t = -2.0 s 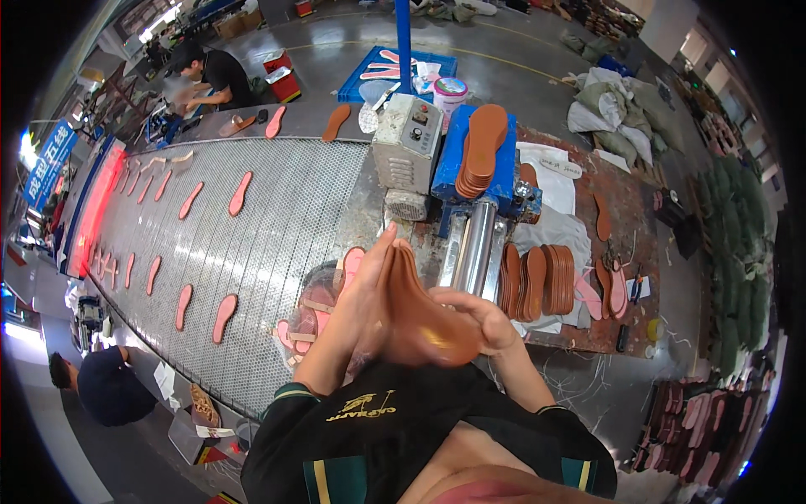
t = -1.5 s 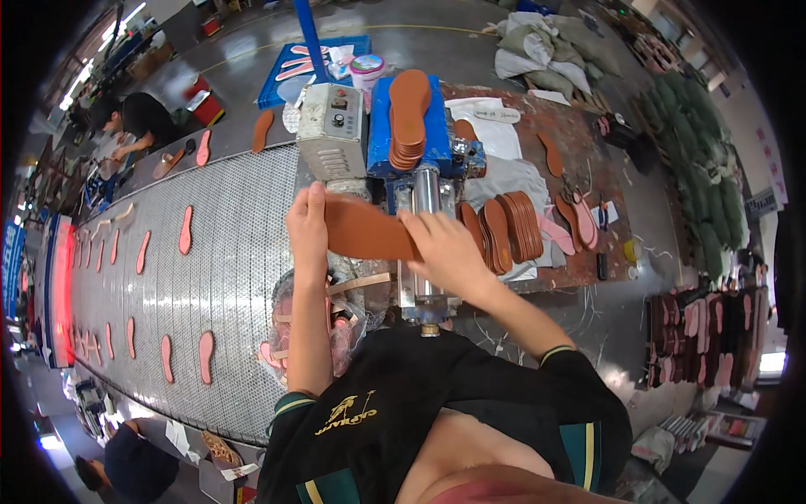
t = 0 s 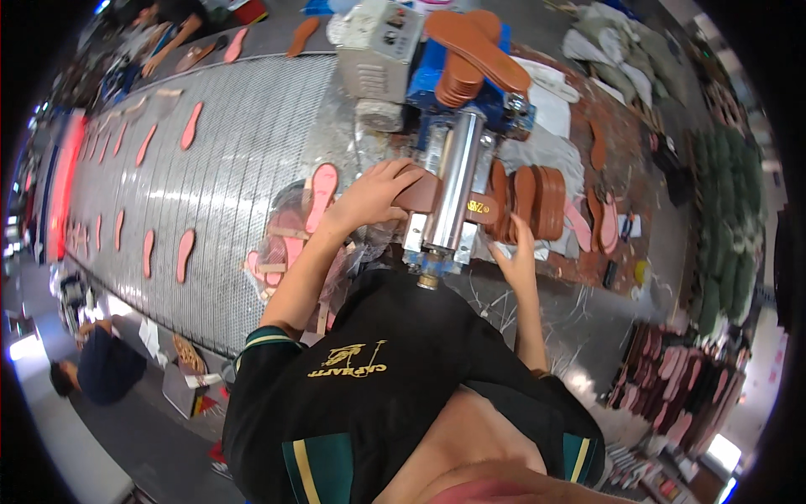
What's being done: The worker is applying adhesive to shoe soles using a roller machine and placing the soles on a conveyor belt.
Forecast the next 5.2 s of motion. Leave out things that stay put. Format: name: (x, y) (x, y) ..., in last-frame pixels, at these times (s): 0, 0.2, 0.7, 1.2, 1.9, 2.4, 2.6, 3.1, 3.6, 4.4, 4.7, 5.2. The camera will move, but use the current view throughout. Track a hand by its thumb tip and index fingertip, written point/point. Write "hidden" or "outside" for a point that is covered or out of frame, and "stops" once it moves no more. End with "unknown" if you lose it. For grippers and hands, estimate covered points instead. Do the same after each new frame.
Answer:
brown sole with pink underside: (438, 198) (397, 190) (277, 218) (203, 132) stops
brown sole with pink underside: hidden hidden hidden hidden (482, 47) (534, 168) (494, 209) (411, 189) (319, 217) (236, 124) stops
left hand: (402, 214)/(422, 171) (376, 202)/(392, 165) (262, 232)/(283, 225) (193, 193)/(209, 189) (312, 196)/(315, 216) (371, 210)/(371, 198) (399, 208)/(402, 172) (380, 203)/(404, 165) (303, 235)/(313, 224) (261, 182)/(270, 184) (298, 197)/(299, 204) (362, 211)/(354, 223)
right hand: (492, 247)/(512, 216) (480, 279)/(488, 260) (480, 305)/(479, 301) (480, 301)/(480, 298) (502, 81)/(521, 64) (578, 197)/(584, 179) (537, 225)/(539, 209) (479, 267)/(478, 262) (479, 297)/(477, 295) (492, 304)/(490, 308) (529, 243)/(534, 240) (515, 232)/(531, 228)

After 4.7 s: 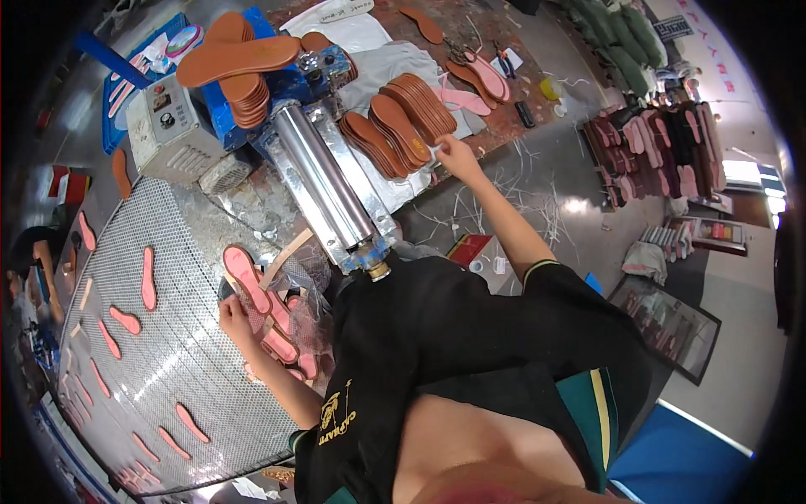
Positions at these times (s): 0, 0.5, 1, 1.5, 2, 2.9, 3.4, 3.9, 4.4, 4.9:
brown sole with pink underside: (399, 129) (401, 124) (377, 151) (303, 189) (248, 298) (194, 422) stops
brown sole with pink underside: (238, 59) (238, 59) (238, 59) (238, 59) (238, 59) (238, 59) (240, 52) (397, 87) (333, 174) (256, 226)
left hand: (232, 298)/(238, 301) (282, 264)/(285, 279) (298, 217)/(279, 185) (299, 212)/(277, 175) (242, 295)/(245, 282) (231, 375)/(236, 376) (270, 288)/(279, 293) (280, 255)/(277, 248) (303, 226)/(285, 174) (263, 274)/(246, 247)
right hand: (435, 154)/(437, 148) (416, 155)/(426, 139) (414, 150)/(400, 126) (422, 205)/(417, 193) (435, 222)/(433, 223) (419, 70)/(416, 64) (282, 58)/(290, 33) (452, 93)/(443, 88) (396, 171)/(388, 181) (430, 230)/(433, 233)

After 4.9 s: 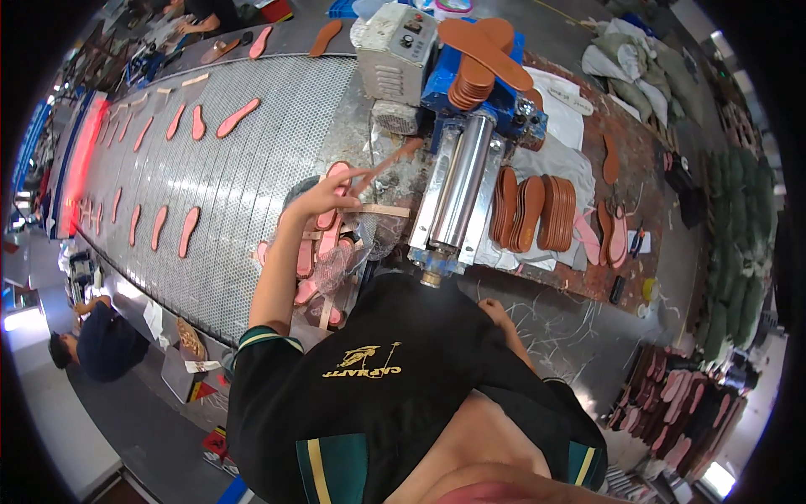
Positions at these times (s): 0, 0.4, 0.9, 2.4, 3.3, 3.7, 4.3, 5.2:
brown sole with pink underside: (378, 169) (291, 177) (274, 111) stops
brown sole with pink underside: (530, 212) (530, 212) (530, 212) (479, 197) (312, 215) (195, 241) stops
left hand: (352, 200)/(361, 172) (262, 186)/(289, 180) (270, 181)/(283, 185) (427, 200)/(446, 158) (315, 219)/(319, 206) (210, 259)/(217, 251) (319, 222)/(319, 234) (413, 191)/(418, 172)
right hand: (478, 301)/(477, 305) (480, 302)/(479, 306) (486, 303)/(484, 306) (528, 202)/(513, 194) (481, 292)/(478, 296) (482, 279)/(479, 280) (526, 236)/(535, 236) (557, 228)/(550, 216)

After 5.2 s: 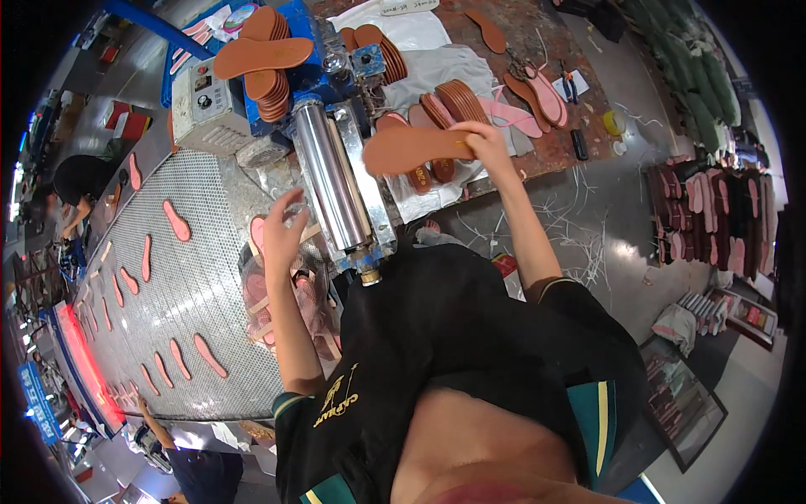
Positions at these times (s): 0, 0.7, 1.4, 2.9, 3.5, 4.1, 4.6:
brown sole with pink underside: (419, 149) (295, 198) (244, 318) (229, 348) stops
brown sole with pink underside: (262, 57) (262, 57) (262, 57) (255, 60) (396, 152) (282, 203) (228, 268)
left hand: (305, 210)/(298, 191) (296, 225)/(278, 187) (241, 332)/(239, 318) (307, 243)/(306, 247) (316, 220)/(301, 179) (275, 228)/(267, 184) (221, 279)/(236, 265)
right hand: (465, 139)/(451, 131) (433, 208)/(438, 213) (456, 221)/(454, 224) (290, 45)/(288, 55) (454, 126)/(442, 140) (433, 214)/(437, 225) (451, 229)/(454, 236)

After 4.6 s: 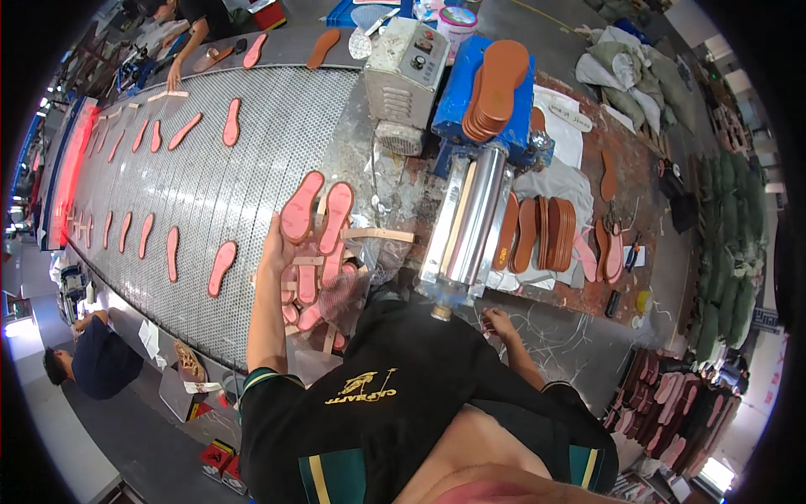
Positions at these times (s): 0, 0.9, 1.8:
brown sole with pink underside: (301, 207) (276, 133) (291, 129)
left hand: (282, 210)/(303, 209) (273, 156)/(284, 161) (360, 258)/(363, 261)
right hand: (485, 310)/(483, 316) (476, 331)/(475, 335) (539, 252)/(546, 247)

